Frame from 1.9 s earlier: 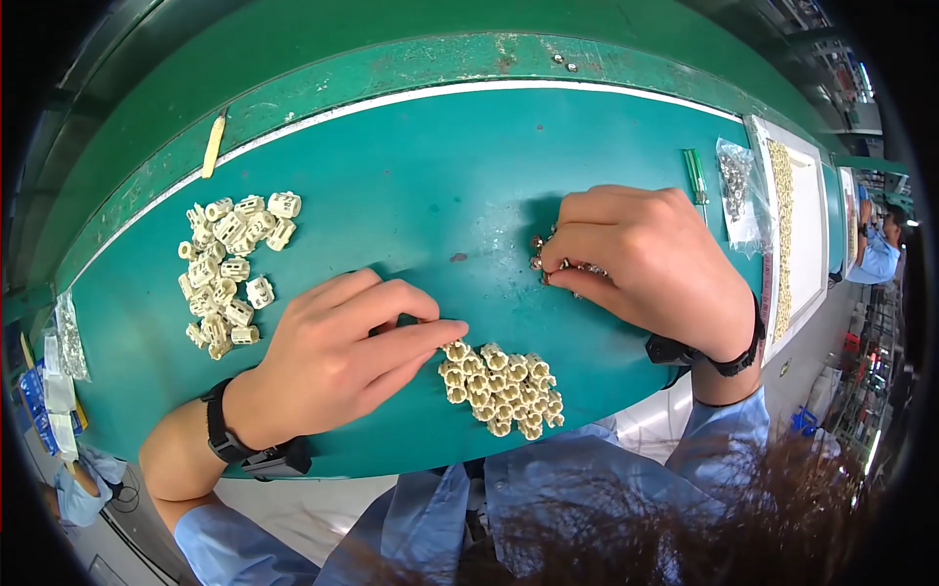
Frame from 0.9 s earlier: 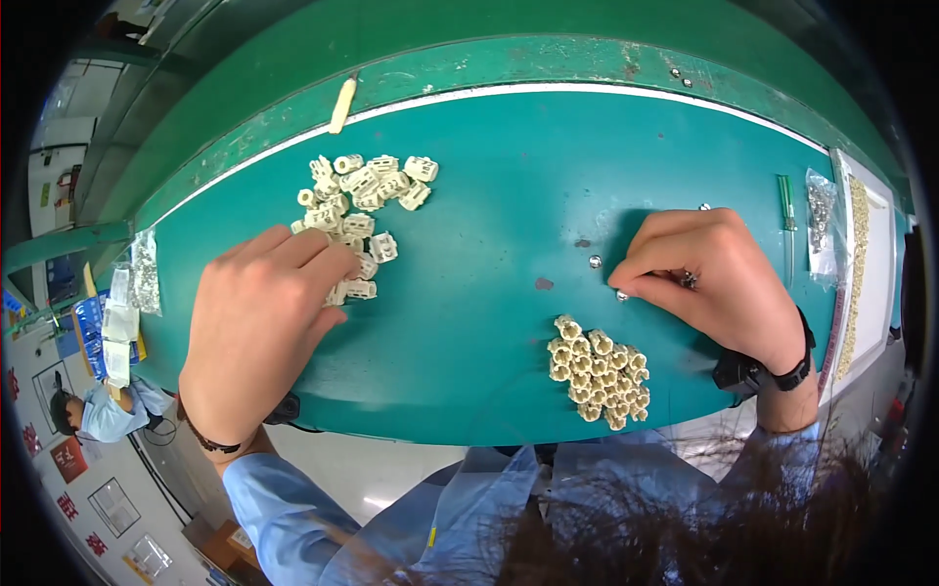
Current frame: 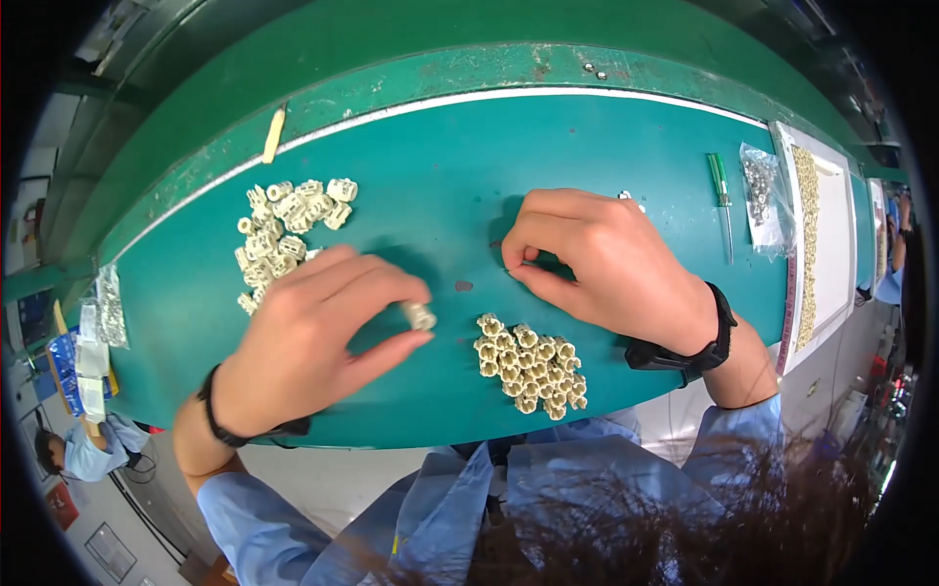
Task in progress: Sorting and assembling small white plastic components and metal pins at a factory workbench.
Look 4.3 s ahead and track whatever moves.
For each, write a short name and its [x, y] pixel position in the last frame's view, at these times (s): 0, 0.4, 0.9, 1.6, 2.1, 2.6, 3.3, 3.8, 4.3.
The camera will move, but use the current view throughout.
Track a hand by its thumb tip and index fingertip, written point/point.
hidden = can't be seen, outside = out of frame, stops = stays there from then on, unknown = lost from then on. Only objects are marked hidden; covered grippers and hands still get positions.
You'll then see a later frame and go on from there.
white plastic socket housing: [420, 315] [493, 289] [456, 285] [463, 305] [476, 303] [489, 322] stops
white plastic socket housing: [316, 263] [316, 263] [316, 263] [316, 263] [316, 263] [320, 258] [327, 252] [460, 275] [502, 278]
small metal contact pin: [509, 268] [535, 255] [491, 263] [443, 300] hidden hidden hidden hidden hidden
small metal contact pin: hidden hidden hidden hidden hidden [500, 250] [529, 252] [608, 244] [585, 260]
left hand: [403, 334]/[417, 298] [479, 305]/[505, 270] [441, 304]/[458, 270] [434, 315]/[432, 291] [431, 315]/[434, 288] [366, 325]/[373, 295] [318, 272]/[325, 244] [498, 300]/[523, 271] [536, 286]/[541, 258]
right hand: [526, 266]/[522, 258] [546, 261]/[541, 245] [505, 272]/[501, 257] [463, 313]/[456, 294] [474, 301]/[463, 285] [513, 257]/[504, 243] [542, 252]/[540, 237] [613, 247]/[618, 237] [594, 269]/[602, 254]

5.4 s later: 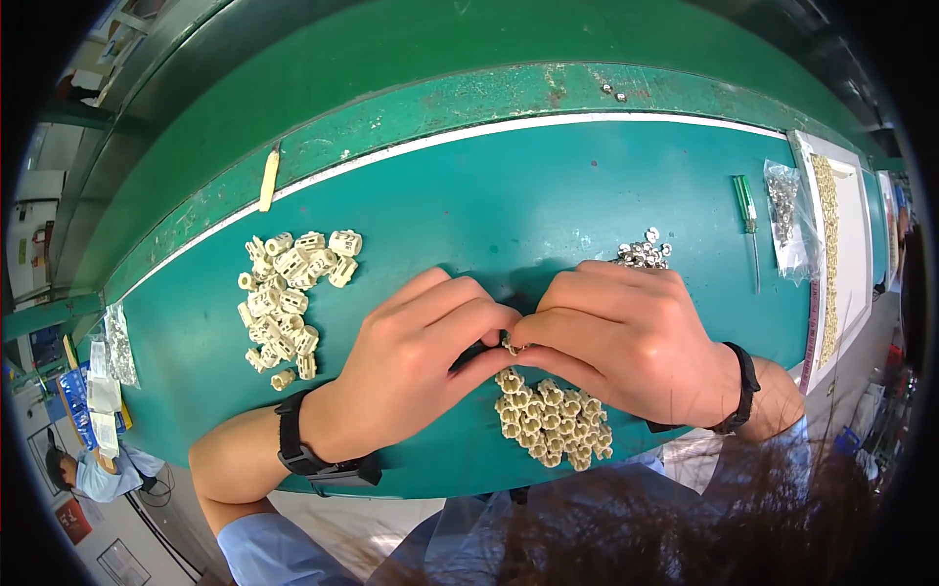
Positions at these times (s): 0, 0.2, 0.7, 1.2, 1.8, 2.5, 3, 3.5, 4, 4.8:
white plastic socket housing: [509, 344] [514, 346] [515, 349] [511, 350] [509, 344] [519, 348] [523, 378] stops
small metal contact pin: [570, 341] [570, 341] [570, 341] [570, 341] [570, 341] [570, 341] [567, 355] [569, 341] [552, 332] [540, 334]
left hand: [504, 360]/[503, 330] [506, 362]/[507, 329] [503, 359]/[510, 328] [494, 362]/[501, 332] [493, 362]/[490, 343] [495, 380]/[506, 352] [422, 422]/[455, 395] [283, 420]/[277, 395] [302, 402]/[305, 388] [467, 380]/[478, 356]
right hand: [531, 357]/[530, 337] [536, 358]/[534, 336] [545, 358]/[530, 342] [532, 360]/[522, 344] [506, 370]/[513, 354] [563, 350]/[558, 340] [590, 383]/[582, 376] [573, 395]/[564, 381] [566, 374]/[561, 357] [538, 370]/[528, 355]

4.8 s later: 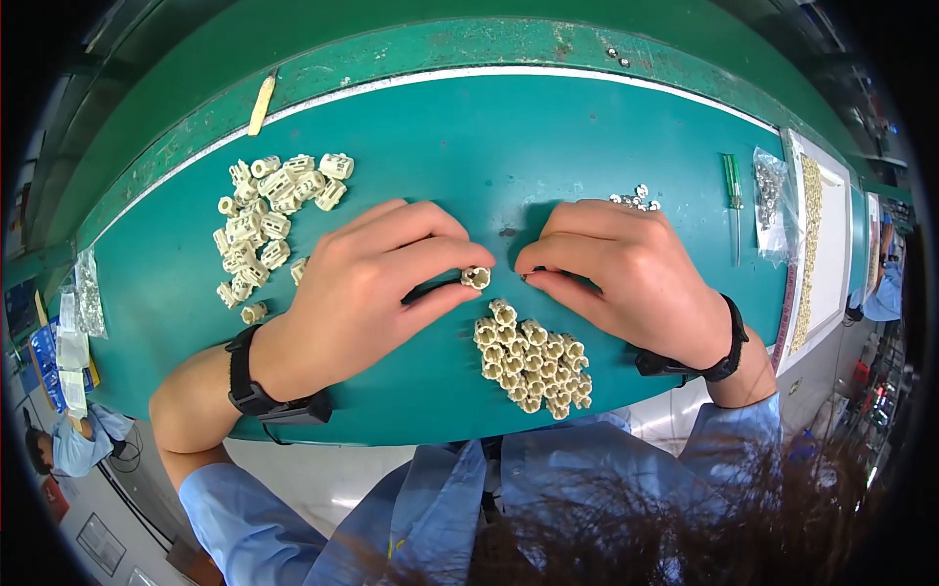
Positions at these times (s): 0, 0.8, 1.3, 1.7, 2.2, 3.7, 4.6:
white plastic socket housing: [475, 277] [474, 286] [467, 286] [484, 278] [625, 229] [839, 438] [427, 470]
small metal contact pin: [524, 274] [475, 290] [468, 290] hidden hidden hidden hidden
left hand: [463, 293]/[480, 264] [465, 295]/[459, 271] [458, 298]/[448, 275] [468, 292]/[467, 266] [546, 258]/[575, 228] [767, 391]/[779, 345] [434, 443]/[442, 416]
right hand: [537, 287]/[531, 268] [495, 298]/[486, 279] [486, 297]/[475, 275] [527, 269]/[517, 248] [680, 190]/[682, 177] [800, 260]/[794, 233] [514, 262]/[512, 259]

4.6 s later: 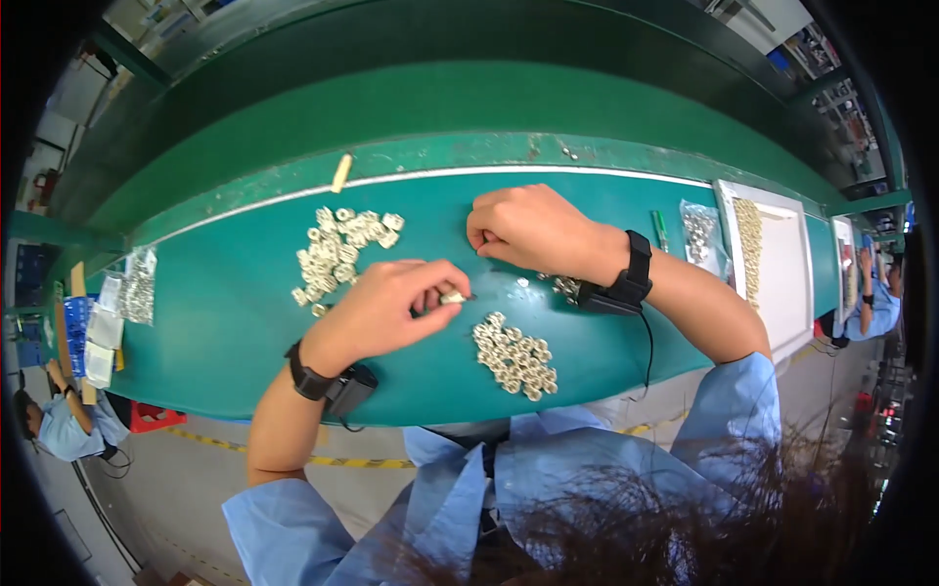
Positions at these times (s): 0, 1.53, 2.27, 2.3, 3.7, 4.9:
white plastic socket housing: [452, 297] [483, 303] [481, 305] [481, 305] [503, 314] [503, 314]
white plastic socket housing: [361, 284] [361, 284] [361, 284] [361, 284] [372, 282] [490, 291]
small metal contact pin: hidden hidden hidden hidden [532, 254] [503, 261]
left hand: [452, 310]/[456, 296] [457, 283]/[459, 265] [463, 279]/[469, 260] [463, 279]/[469, 260] [399, 268]/[395, 241] [478, 268]/[485, 254]
right hand: [485, 247]/[484, 246] [474, 280]/[469, 266] [488, 276]/[479, 257] [488, 276]/[479, 257] [542, 259]/[540, 248] [512, 266]/[508, 256]

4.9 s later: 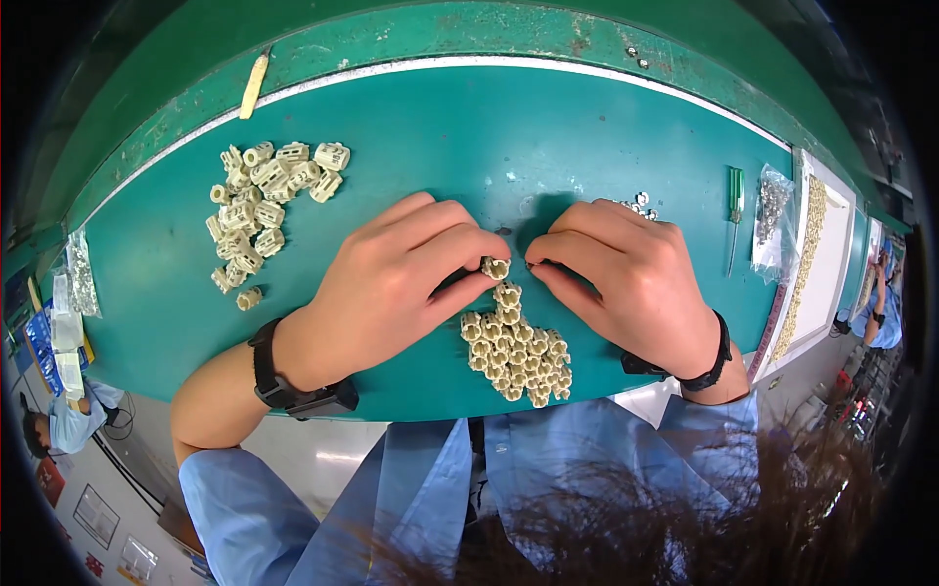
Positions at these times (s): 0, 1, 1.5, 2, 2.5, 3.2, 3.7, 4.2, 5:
white plastic socket housing: [496, 267] [495, 270] [495, 271] [505, 290] stops
white plastic socket housing: [249, 297] [249, 297] [249, 297] [242, 302] [234, 307] [459, 284] [463, 274] stops
small metal contact pin: [530, 264] [480, 271] hidden hidden hidden hidden hidden hidden hidden
small metal contact pin: hidden hidden hidden hidden hidden [506, 249] [479, 255] [456, 260] [460, 269]
right hand: [546, 273]/[541, 259] [505, 278]/[492, 256] [583, 247]/[576, 223] [598, 279]/[595, 269] [525, 281]/[523, 267] [519, 259]/[507, 236] [484, 266]/[464, 249] [467, 271]/[461, 250] [472, 276]/[461, 259]

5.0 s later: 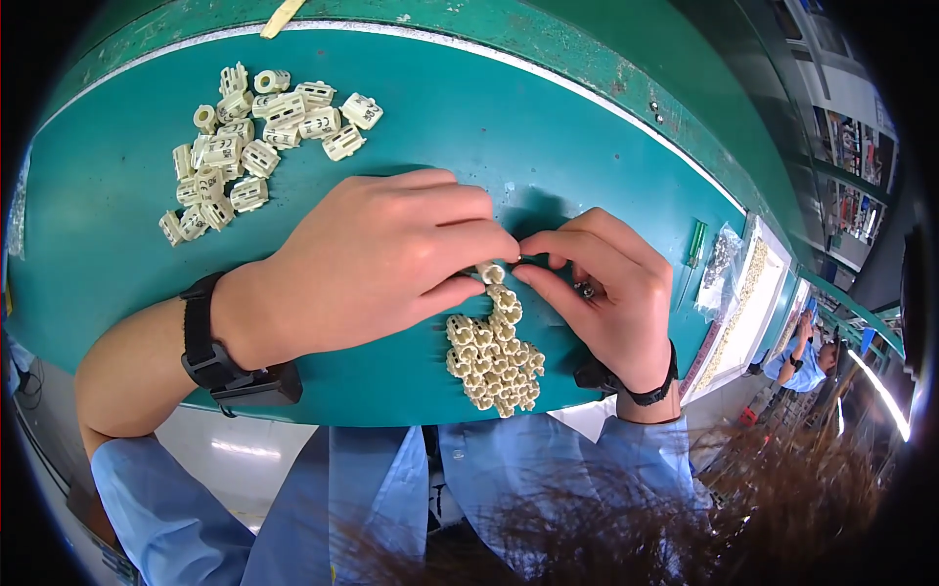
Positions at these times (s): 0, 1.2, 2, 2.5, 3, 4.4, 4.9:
white plastic socket housing: [343, 142] [343, 142] [343, 142] [380, 151] [497, 247] [503, 268] [503, 268]
white plastic socket housing: [361, 110] [361, 110] [361, 110] [361, 110] [361, 110] [361, 110] [394, 143]
small metal contact pin: [516, 261] [478, 276] hidden hidden hidden hidden hidden
small metal contact pin: hidden hidden [554, 237] [586, 249] [547, 245] hidden hidden
left hand: [465, 281]/[491, 259] [463, 278]/[455, 255] [481, 289]/[508, 250] [424, 165]/[454, 110] [522, 247]/[543, 219] [528, 235]/[600, 202] [482, 136]/[524, 109]
right hand: [523, 271]/[525, 250] [496, 286]/[489, 264] [562, 250]/[566, 229] [594, 258]/[599, 241] [557, 258]/[566, 235] [618, 245]/[629, 226] [629, 248]/[636, 234]

